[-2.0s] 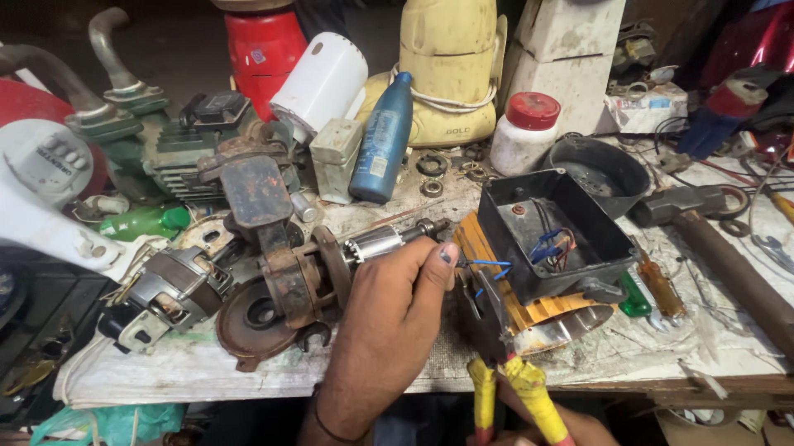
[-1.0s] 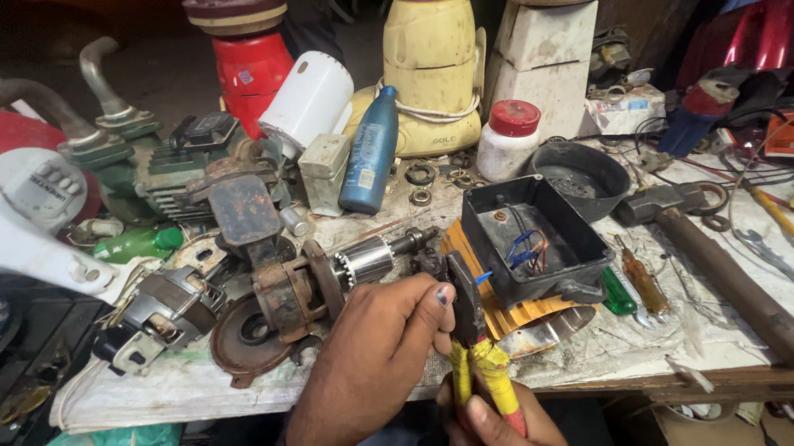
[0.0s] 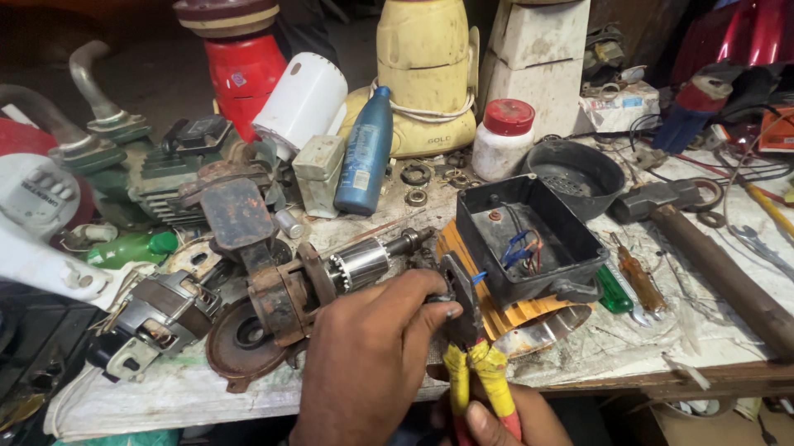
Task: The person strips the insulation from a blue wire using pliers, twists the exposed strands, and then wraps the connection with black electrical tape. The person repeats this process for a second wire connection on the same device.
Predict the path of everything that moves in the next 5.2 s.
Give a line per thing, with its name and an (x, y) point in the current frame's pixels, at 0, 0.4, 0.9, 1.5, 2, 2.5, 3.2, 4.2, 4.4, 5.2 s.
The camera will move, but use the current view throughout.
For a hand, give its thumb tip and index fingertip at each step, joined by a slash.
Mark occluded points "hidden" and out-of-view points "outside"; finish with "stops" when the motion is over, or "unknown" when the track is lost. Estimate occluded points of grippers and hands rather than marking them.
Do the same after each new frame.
pliers with red and yellow handles: (474, 357) (474, 357) (446, 413) (670, 240) (646, 252) hidden hidden hidden hidden hidden
orange motor housing with black terminal box: (519, 268) (519, 268) (519, 268) (519, 268) (519, 268) (512, 281) stops
round black fan cover: (574, 175) (574, 175) (574, 175) (574, 175) (582, 165) (611, 165) stops
blue wire: (478, 276) (476, 278) (463, 282) (468, 283) (462, 288) (467, 277) (465, 283) (467, 285) (461, 286) (461, 290)
blue wire: (480, 280) (479, 282) (463, 296) (470, 291) (460, 301) (472, 295) (472, 289) (470, 295) (463, 293) (455, 304)
left hand: (450, 305)/(436, 287) (445, 300)/(427, 328) (418, 277)/(400, 223) (451, 302)/(445, 301) (441, 293)/(436, 325) (451, 283)/(449, 304) (403, 280)/(405, 265) (450, 315)/(436, 322) (435, 317)/(427, 324) (408, 306)/(422, 258)
right hand: (473, 410)/(447, 388) (471, 408)/(457, 392) (475, 433)/(459, 401) (651, 289)/(669, 263) (622, 266)/(622, 228) (507, 270)/(505, 250) (500, 255)/(523, 258) (494, 267)/(518, 255) (495, 268)/(517, 258) (497, 268)/(497, 263)

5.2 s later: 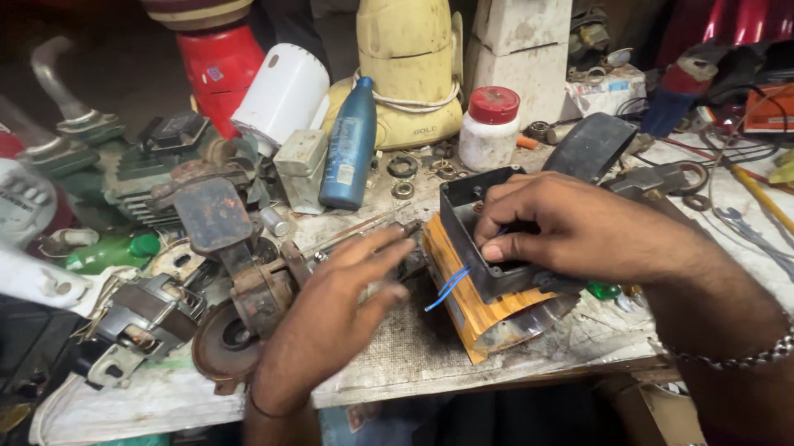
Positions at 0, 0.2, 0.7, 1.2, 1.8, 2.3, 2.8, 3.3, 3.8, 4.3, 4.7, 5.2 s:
orange motor housing with black terminal box: (499, 275) (498, 275) (504, 273) (504, 249) (504, 249) (504, 249) (504, 249) (504, 249) (504, 249) (508, 255) (489, 258) (487, 251)
blue wire: (450, 281) (448, 284) (478, 260) (588, 270) (438, 282) (430, 282) (478, 288) (528, 312) (529, 338) (545, 284) (524, 272) (473, 284)
blue wire: (444, 296) (445, 290) (490, 252) (664, 220) (580, 349) (490, 410) (549, 352) (609, 330) (586, 363) (593, 317) (573, 282) (467, 313)
left hand: (397, 300)/(409, 251) (443, 311)/(447, 278) (466, 279)/(462, 255) (527, 308)/(496, 234) (522, 349)/(553, 318) (473, 381)/(485, 372) (479, 305)/(474, 276) (527, 339)/(522, 320) (543, 352)/(526, 314) (519, 315)/(414, 212) (476, 306)/(415, 203) (511, 329)/(450, 236)
right hand: (485, 258)/(486, 253) (496, 255)/(487, 250) (510, 250)/(501, 234) (627, 255)/(623, 238) (637, 401)/(626, 371) (560, 322)/(556, 286) (521, 283)/(512, 251) (592, 300)/(548, 274) (554, 324)/(549, 280) (574, 278)/(571, 255) (555, 270)/(548, 245) (520, 306)/(522, 287)

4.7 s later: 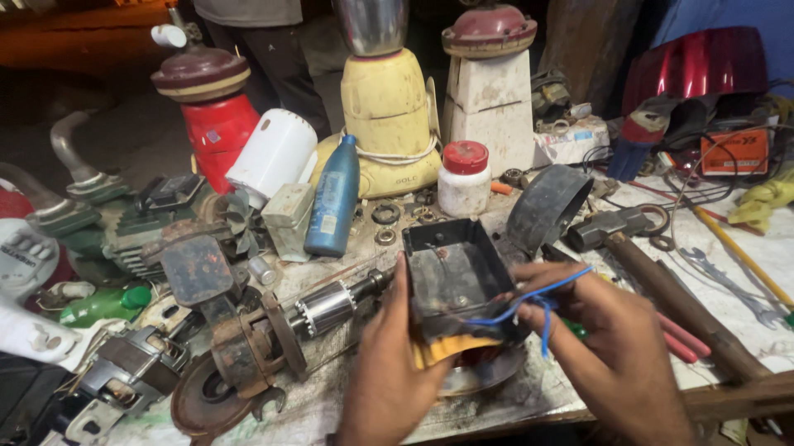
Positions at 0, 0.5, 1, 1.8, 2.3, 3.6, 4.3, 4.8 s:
blue wire: (499, 316) (449, 329) (452, 380) (422, 370) hidden (389, 401) (374, 302) (400, 352)
blue wire: (546, 325) (444, 359) (500, 310) (458, 404) (426, 328) (508, 305) (506, 304) (492, 330)
left hand: (457, 351)/(394, 250) (482, 375)/(414, 286) (475, 370)/(460, 352) (417, 350)/(445, 356) (417, 365)/(433, 358) (381, 324)/(381, 318) (373, 306)/(366, 306) (424, 388)/(375, 296)
right hand: (528, 313)/(520, 289) (496, 351)/(496, 331) (525, 345)/(510, 321) (494, 434)/(525, 426) (451, 404)/(428, 344) (514, 336)/(512, 283) (509, 338)/(510, 277) (504, 372)/(506, 311)

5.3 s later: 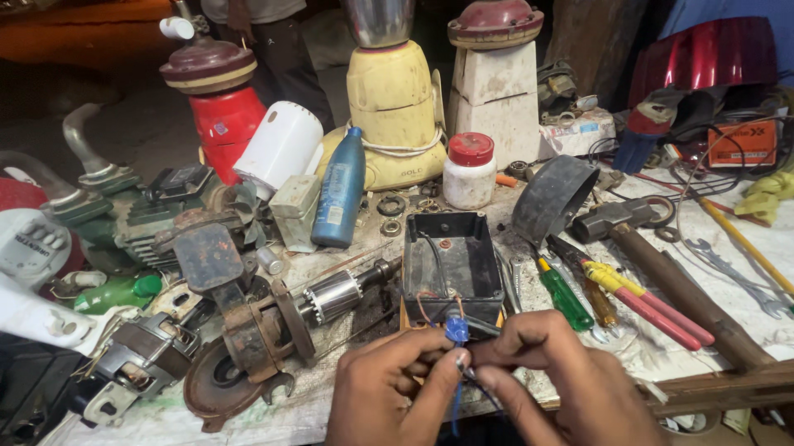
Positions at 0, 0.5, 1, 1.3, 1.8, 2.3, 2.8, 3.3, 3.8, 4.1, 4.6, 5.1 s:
blue wire: (478, 379) (491, 387) (471, 351) (466, 344) (471, 347) (477, 350) (482, 353) (480, 352) (471, 368) (468, 345) (477, 343) (468, 329)
left hand: (454, 361)/(455, 342) (460, 356)/(459, 341) (447, 345)/(460, 328) (453, 344)/(461, 326) (465, 336)/(469, 317) (472, 324)/(468, 327) (467, 337)/(475, 337) (467, 336)/(474, 345) (432, 309)/(446, 308) (446, 344)/(471, 349) (455, 355)/(480, 338) (447, 336)/(479, 323)
right hand: (486, 373)/(502, 338) (485, 356)/(497, 335) (480, 355)/(473, 327) (478, 344)/(481, 333) (475, 354)/(480, 338) (473, 371)/(488, 372) (488, 368)/(489, 361) (482, 407)/(502, 401) (537, 385)/(545, 377) (568, 292)/(564, 272) (574, 280)/(563, 266) (501, 339)/(493, 319)

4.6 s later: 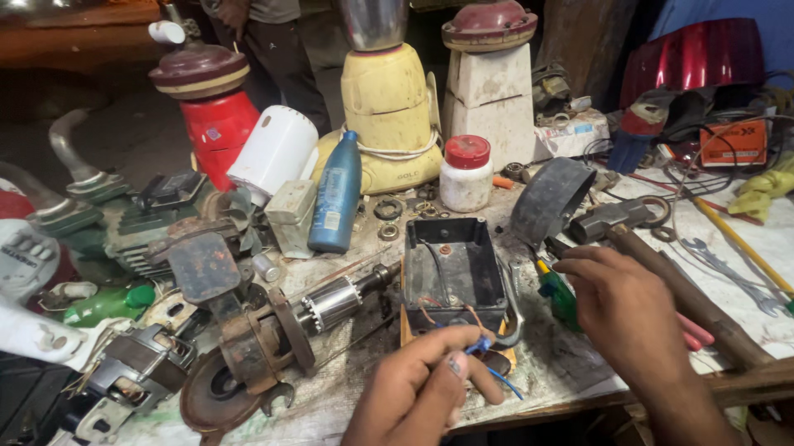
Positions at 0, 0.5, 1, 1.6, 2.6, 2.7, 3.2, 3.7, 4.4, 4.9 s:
blue wire: (502, 382) (502, 382) (502, 382) (502, 382) (502, 382) (502, 382) (502, 382) (502, 382) (502, 382) (333, 294)
blue wire: (478, 347) (470, 333) (472, 335) (482, 338) (467, 345) (464, 346) (467, 340) (453, 372) (530, 301) (588, 263)
left hand: (456, 360)/(481, 341) (448, 340)/(479, 327) (457, 345)/(485, 333) (466, 351)/(484, 326) (469, 356)/(460, 349) (469, 354)/(459, 348) (466, 359)/(458, 342) (461, 376)/(453, 358) (440, 352)/(432, 301) (401, 310)/(402, 300)
right hand: (572, 281)/(561, 267) (503, 343)/(495, 324) (489, 344)/(498, 324) (499, 327)/(501, 315) (490, 334)/(494, 325) (492, 333)/(488, 321) (486, 327)/(483, 315) (480, 337)/(466, 313) (504, 300)/(502, 285) (522, 285)/(523, 253)

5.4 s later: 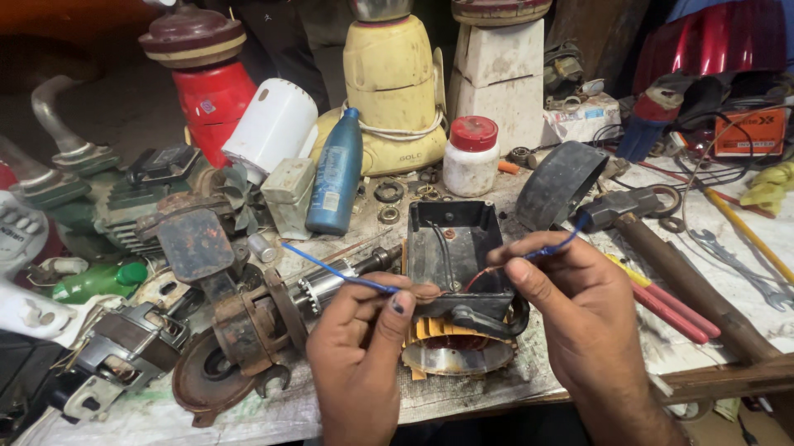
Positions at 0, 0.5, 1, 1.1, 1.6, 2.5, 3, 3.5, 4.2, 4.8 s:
blue wire: (337, 271) (349, 282) (338, 253) (340, 255) (341, 266) (387, 254) (300, 301) hidden hidden hidden
blue wire: (558, 244) (569, 247) (413, 227) stops
left hand: (404, 298)/(408, 286) (413, 296)/(411, 287) (396, 283)/(390, 272) (396, 286)/(391, 273) (416, 291)/(389, 287) (400, 300)/(413, 273) (400, 284)/(404, 274) (413, 297)/(410, 285) (405, 286)/(398, 271) (411, 306)/(414, 273)
right hand: (517, 269)/(516, 248) (510, 282)/(512, 262) (493, 314)/(489, 298) (464, 335)/(460, 290) (449, 321)/(448, 285) (449, 323)/(443, 283) (449, 317)/(447, 284) (449, 296)/(443, 285) (438, 311)/(432, 287) (437, 313)/(427, 294)

